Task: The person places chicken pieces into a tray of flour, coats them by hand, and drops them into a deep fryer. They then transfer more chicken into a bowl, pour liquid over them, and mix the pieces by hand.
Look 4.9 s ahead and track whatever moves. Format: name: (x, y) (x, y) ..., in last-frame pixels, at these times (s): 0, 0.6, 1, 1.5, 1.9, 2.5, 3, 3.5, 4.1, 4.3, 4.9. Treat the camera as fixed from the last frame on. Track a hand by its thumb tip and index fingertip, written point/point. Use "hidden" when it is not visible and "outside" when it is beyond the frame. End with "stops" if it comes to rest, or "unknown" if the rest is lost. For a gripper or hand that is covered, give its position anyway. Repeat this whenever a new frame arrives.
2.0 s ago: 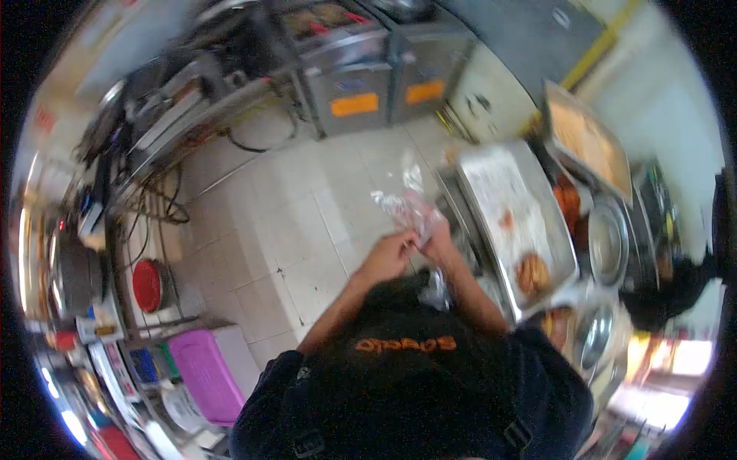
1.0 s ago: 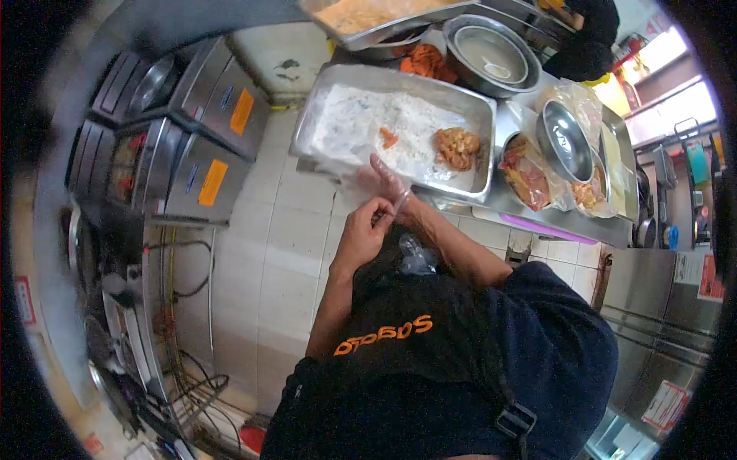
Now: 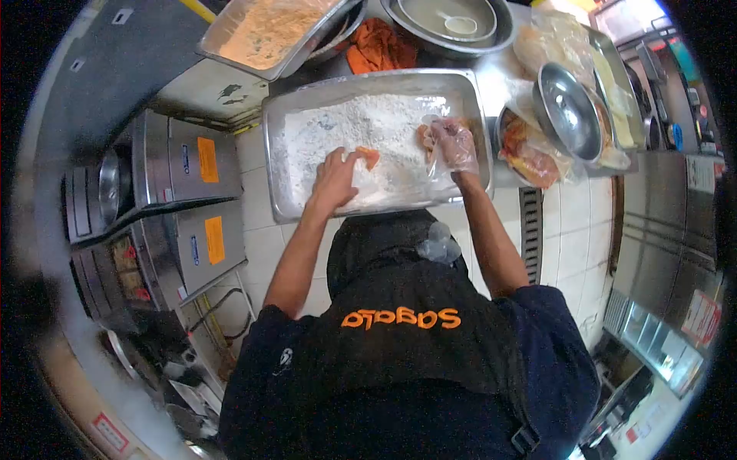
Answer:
left hand: (355, 184)/(360, 158) (328, 149)/(316, 130) (332, 153)/(323, 146) (315, 127)/(329, 122) (310, 120)/(340, 127) (350, 123)/(328, 107) (378, 115)/(380, 106) (366, 125)/(361, 104) (362, 166)/(355, 153) (380, 154)/(380, 154) (385, 135)/(393, 112)
right hand: (432, 128)/(432, 125) (344, 162)/(368, 133) (364, 145)/(377, 134) (325, 162)/(338, 156) (316, 179)/(322, 169) (378, 106)/(406, 95) (371, 109)/(379, 103) (366, 113)/(375, 105) (358, 167)/(385, 156) (374, 163)/(392, 153) (441, 168)/(454, 173)

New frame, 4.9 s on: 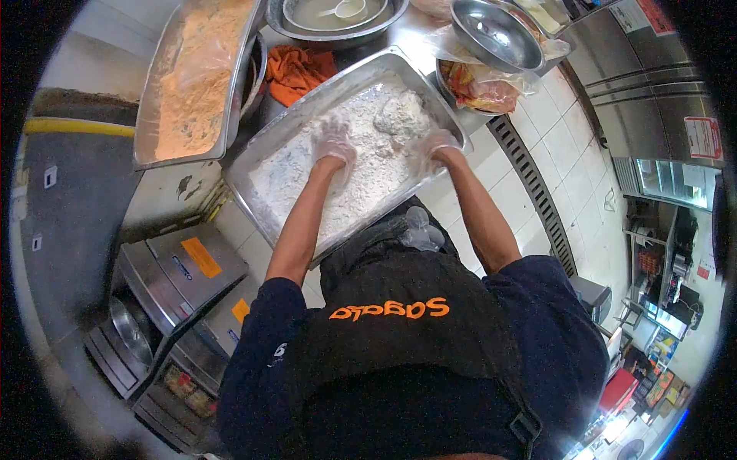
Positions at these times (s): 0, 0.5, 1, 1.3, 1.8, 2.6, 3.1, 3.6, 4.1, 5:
pile of raw chicken pieces: (402, 116) (402, 116) (402, 116) (396, 114) (385, 121) (378, 138) (375, 140) (367, 156) (375, 162) (364, 144)
left hand: (349, 145)/(343, 121) (353, 219)/(337, 189) (373, 165)/(362, 153) (385, 100)/(365, 100) (375, 132)/(373, 131) (352, 123)/(348, 130) (360, 137)/(357, 137) (331, 144)/(330, 147) (351, 152)/(351, 152) (350, 161)/(328, 147)
right hand: (413, 145)/(427, 143) (360, 211)/(367, 208) (384, 154)/(394, 148) (410, 116)/(425, 123) (387, 134)/(393, 132) (381, 119)/(387, 124) (389, 128)/(389, 118) (376, 103)/(392, 96) (393, 126)/(396, 116) (387, 147)/(386, 129)

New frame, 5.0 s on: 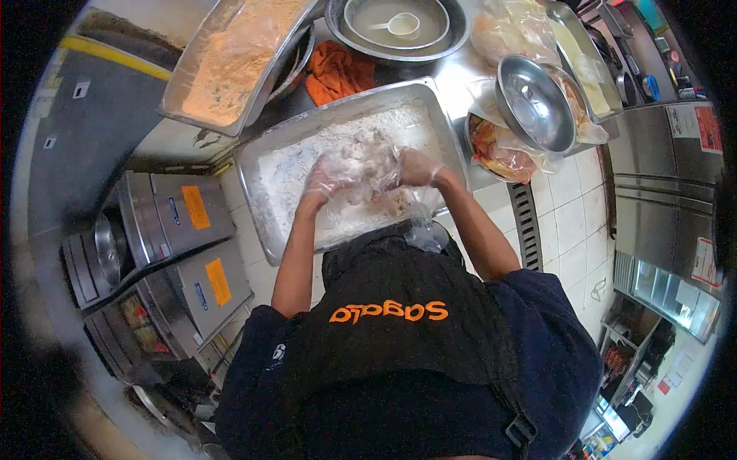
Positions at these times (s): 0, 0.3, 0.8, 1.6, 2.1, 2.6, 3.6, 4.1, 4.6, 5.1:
left hand: (351, 179)/(337, 158) (352, 142)/(346, 142) (350, 159)/(348, 144) (375, 173)/(377, 173) (354, 169)/(352, 161) (347, 140)/(339, 135) (354, 163)/(355, 149) (349, 170)/(336, 159) (368, 165)/(374, 165) (339, 166)/(335, 153)
right hand: (387, 180)/(394, 162) (360, 155)/(362, 133) (393, 157)/(398, 151) (375, 194)/(384, 193) (388, 169)/(390, 161) (373, 147)/(385, 126) (384, 155)/(384, 148) (401, 168)/(416, 151) (373, 182)/(381, 169) (377, 155)/(382, 143)

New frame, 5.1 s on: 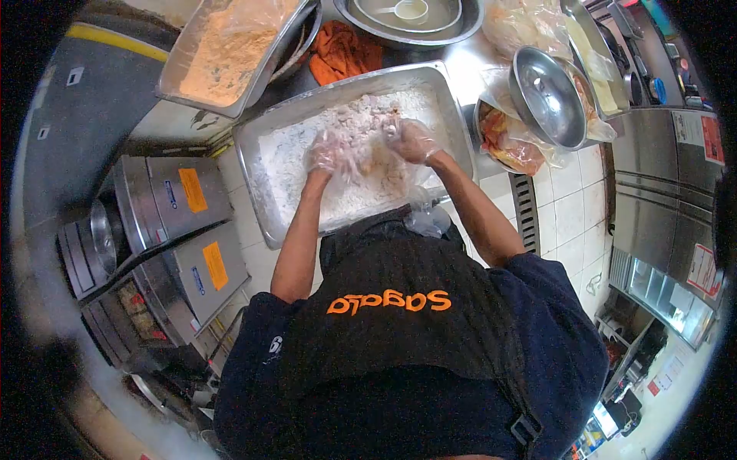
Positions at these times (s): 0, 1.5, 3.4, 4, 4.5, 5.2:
left hand: (343, 149)/(340, 136) (365, 157)/(363, 131) (345, 132)/(324, 123) (378, 182)/(358, 141) (363, 187)/(351, 147) (356, 151)/(344, 134)
right hand: (385, 139)/(389, 127) (386, 139)/(385, 128) (369, 115)/(384, 96) (389, 162)/(378, 132) (386, 173)/(383, 144) (382, 142)/(384, 127)

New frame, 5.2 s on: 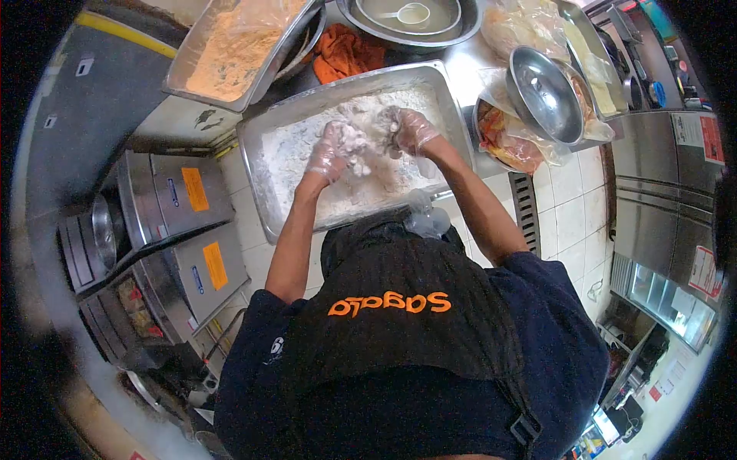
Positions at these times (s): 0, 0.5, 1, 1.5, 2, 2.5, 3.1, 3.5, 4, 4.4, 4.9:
pile of raw chicken pieces: (367, 138) (369, 145) (361, 136) (355, 139) (361, 135) (360, 143) (366, 138) (357, 133) (356, 139) (356, 143) (353, 147)
left hand: (357, 147)/(346, 132) (372, 177)/(366, 172) (339, 146)/(328, 133) (349, 110)/(357, 120) (362, 151)/(354, 126) (339, 152)/(323, 133) (358, 145)/(354, 129) (328, 147)/(318, 121) (351, 108)/(351, 111) (365, 158)/(350, 124) (335, 151)/(330, 127)
right hand: (382, 138)/(385, 125) (376, 185)/(375, 173) (396, 150)/(409, 127) (358, 133)/(363, 124) (381, 136)/(381, 129) (391, 127)/(405, 108) (376, 154)/(385, 147) (390, 115)/(393, 106) (352, 133)/(350, 115) (371, 141)/(362, 121) (390, 133)/(394, 118)

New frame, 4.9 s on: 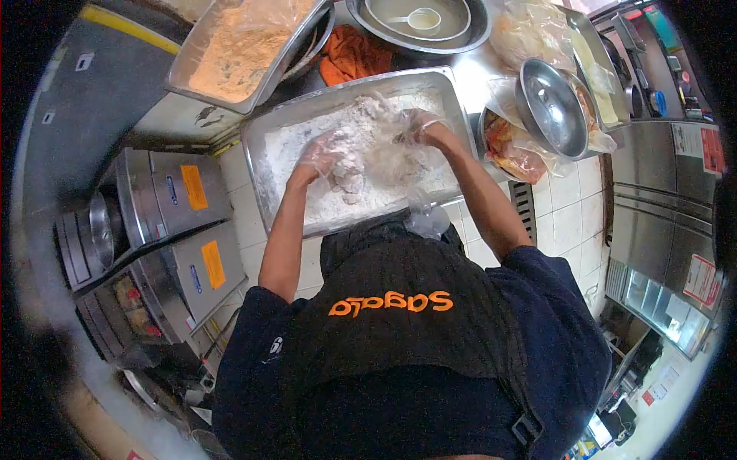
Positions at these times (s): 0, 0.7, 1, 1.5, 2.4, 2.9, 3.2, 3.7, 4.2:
pile of raw chicken pieces: (359, 153) (368, 166) (368, 168) (359, 160) (360, 152) (358, 153) (380, 132) (567, 72) (548, 128)
left hand: (342, 157)/(337, 131) (363, 165)/(358, 131) (366, 182)/(351, 144) (347, 157)/(338, 138) (359, 153)/(359, 145) (362, 154)/(362, 146) (373, 141)/(370, 125) (549, 81)/(552, 64) (540, 124)/(539, 114)
right hand: (397, 140)/(402, 124) (400, 149)/(390, 123) (381, 176)/(371, 142) (384, 145)/(389, 129) (371, 145)/(387, 138) (364, 141)/(376, 131) (390, 133)/(394, 112) (574, 101)/(578, 84) (557, 136)/(559, 128)

